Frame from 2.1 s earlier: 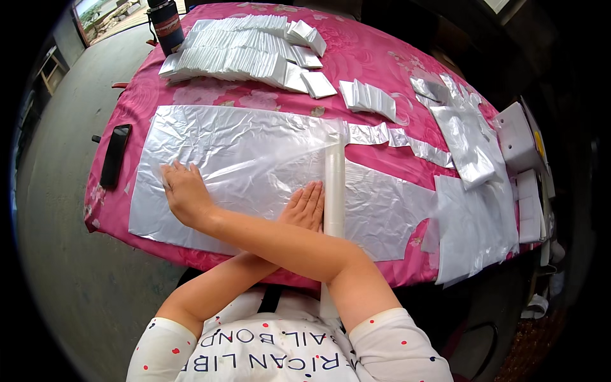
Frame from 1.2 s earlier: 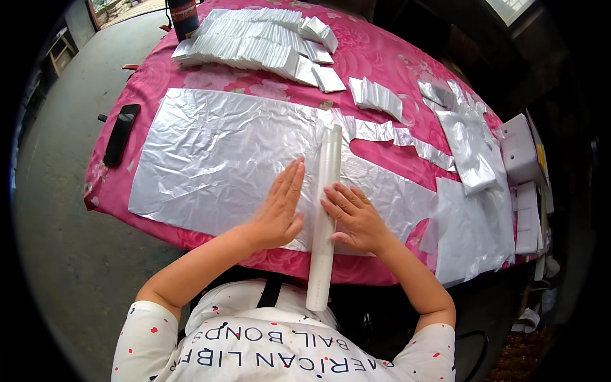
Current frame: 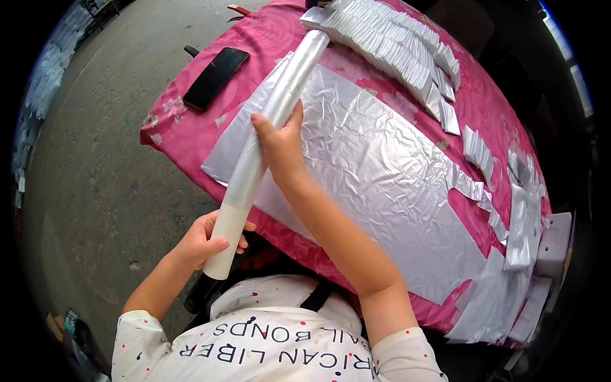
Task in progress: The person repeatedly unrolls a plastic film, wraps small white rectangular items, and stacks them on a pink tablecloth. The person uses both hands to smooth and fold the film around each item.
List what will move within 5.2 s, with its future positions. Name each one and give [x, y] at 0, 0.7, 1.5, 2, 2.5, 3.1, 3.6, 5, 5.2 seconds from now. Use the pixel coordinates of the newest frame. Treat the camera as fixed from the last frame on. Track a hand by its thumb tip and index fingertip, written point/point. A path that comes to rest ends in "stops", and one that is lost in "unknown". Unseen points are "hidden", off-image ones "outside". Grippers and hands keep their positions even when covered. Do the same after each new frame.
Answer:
white plastic pipe: [255, 155] [345, 171] [337, 206] [317, 232] [313, 250] [344, 263] [384, 217] [415, 182] [424, 173]
translucent white plastic bag: [270, 126] [371, 152] [371, 187] [352, 218] [386, 208] [393, 213] [396, 210] [378, 221] [377, 222]
left hand: [230, 243]/[244, 211] [315, 269]/[324, 258] [320, 237]/[321, 245] [285, 262]/[292, 276] [273, 281]/[279, 285] [321, 268]/[333, 241] [341, 295]/[369, 257] [338, 286]/[365, 278] [332, 284]/[353, 279]
right hand: [254, 115]/[281, 99] [358, 163]/[341, 138] [356, 185]/[357, 175] [414, 177]/[407, 175] [449, 179]/[445, 183] [446, 180]/[442, 182] [433, 168]/[429, 169] [429, 205]/[433, 184] [420, 218]/[421, 194]

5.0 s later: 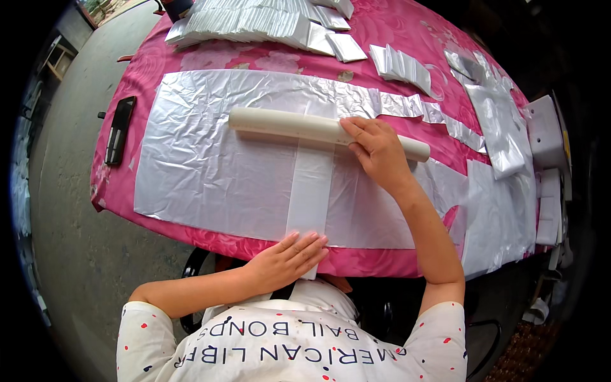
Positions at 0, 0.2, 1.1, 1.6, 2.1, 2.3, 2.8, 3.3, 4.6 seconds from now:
white plastic pipe: [330, 130] [332, 116] stops
translucent white plastic bag: [311, 186] [309, 188] [318, 168] [314, 163] [315, 164] [315, 180] [309, 186] [306, 178] [275, 263]
left hand: [299, 268]/[322, 250] [289, 269]/[308, 257] [299, 217]/[288, 164] [307, 229]/[307, 180] [293, 196]/[308, 173] [296, 221]/[312, 202] [294, 213]/[294, 181] [292, 186]/[275, 140] [262, 275]/[280, 246]
right hand: [354, 146]/[344, 122] [348, 165]/[331, 140] [327, 193]/[329, 195] [328, 187]/[338, 159] [334, 183]/[323, 163] [332, 200]/[319, 186] [325, 198]/[323, 196] [318, 182]/[328, 194] [319, 271]/[312, 249]

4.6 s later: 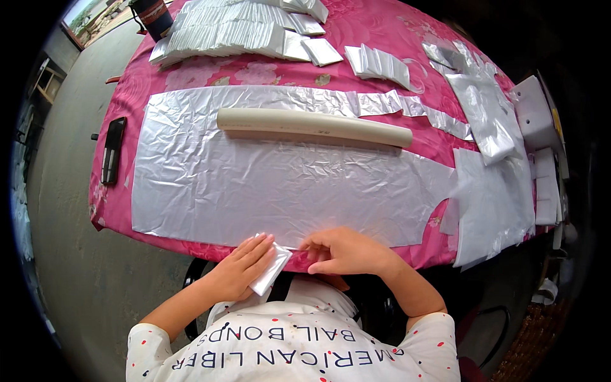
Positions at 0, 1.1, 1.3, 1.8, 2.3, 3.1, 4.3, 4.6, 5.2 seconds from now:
white plastic pipe: [317, 125] [317, 125] [317, 125] [303, 138] [321, 180] [324, 189] [335, 192] [334, 189] [340, 195]
translucent white plastic bag: [270, 267] [399, 74] [411, 77] stops
left hand: [259, 280]/[274, 250] [276, 241]/[277, 203] [278, 244]/[280, 205] [277, 241]/[280, 208] [315, 225]/[314, 187] [334, 225]/[340, 191] [352, 255]/[357, 219] [352, 256]/[357, 221] [290, 241]/[298, 188]
right hand: [312, 272]/[305, 251] [410, 86]/[407, 76] [406, 107]/[404, 87] [366, 156]/[365, 130] [323, 229]/[338, 200] [446, 198]/[457, 183] [466, 196]/[470, 186] [469, 198]/[471, 195] [340, 237]/[345, 231]

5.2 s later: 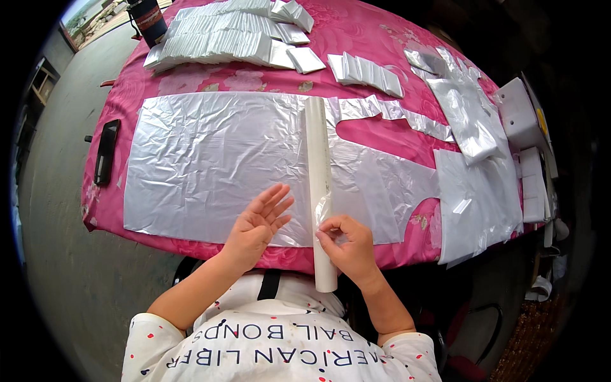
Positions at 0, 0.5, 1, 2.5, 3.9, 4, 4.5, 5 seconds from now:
left hand: [274, 238]/[281, 187] [184, 268]/[174, 286] [188, 275]/[182, 287] [204, 279]/[195, 289] [356, 278]/[361, 270] [361, 275]/[364, 268] [390, 284]/[399, 277] [185, 154]/[199, 142]
right hand: [321, 234]/[326, 227] [340, 231]/[345, 228] [395, 242]/[400, 230] [394, 280]/[395, 280] [380, 284]/[381, 287] [380, 284]/[381, 286] [383, 274]/[382, 272] [380, 281]/[380, 284]

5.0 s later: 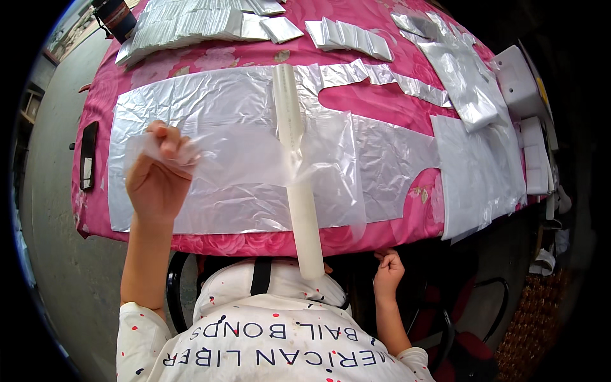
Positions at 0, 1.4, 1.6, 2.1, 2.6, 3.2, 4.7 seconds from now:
translucent white plastic bag: [239, 155] [222, 153] [221, 153] [224, 154] [220, 154] [224, 155] [224, 141]
left hand: [145, 144]/[159, 129] [240, 187]/[249, 158] [280, 179]/[280, 140] [287, 185]/[285, 146] [285, 184]/[281, 147] unknown
right hand: [381, 260]/[382, 264] [353, 257]/[351, 262] [335, 254]/[335, 244] [302, 267]/[320, 254] [299, 95]/[300, 118] [455, 75]/[446, 63] [190, 230]/[163, 211]

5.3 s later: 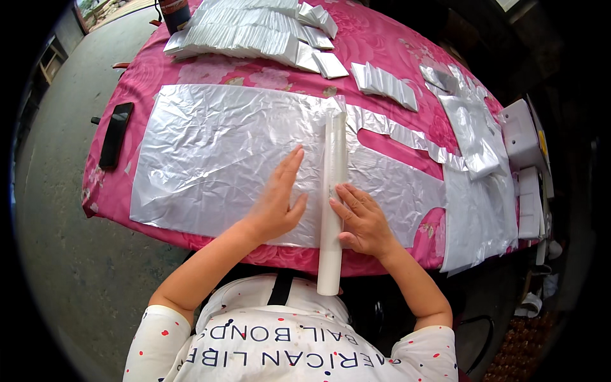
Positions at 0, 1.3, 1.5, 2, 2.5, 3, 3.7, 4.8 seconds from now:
white plastic pipe: [334, 202] [157, 179] [182, 168] [256, 165] [262, 233] [261, 234] [276, 285] [313, 201]
translucent white plastic bag: [243, 164] [161, 155] [186, 137] [265, 135] [275, 210] [275, 217] [332, 185] [312, 179]
left hand: [300, 195]/[303, 153] [169, 256]/[167, 231] [177, 256]/[208, 234] [235, 237]/[244, 222] [233, 274]/[243, 286] [234, 279]/[242, 286] [209, 304]/[214, 285] [289, 278]/[313, 240]
right hand: [336, 237]/[331, 200] [149, 153]/[171, 111] [165, 131]/[179, 123] [232, 167]/[245, 146] [354, 134]/[352, 129] [319, 164]/[315, 169] [386, 124]/[383, 126] [328, 219]/[325, 190]

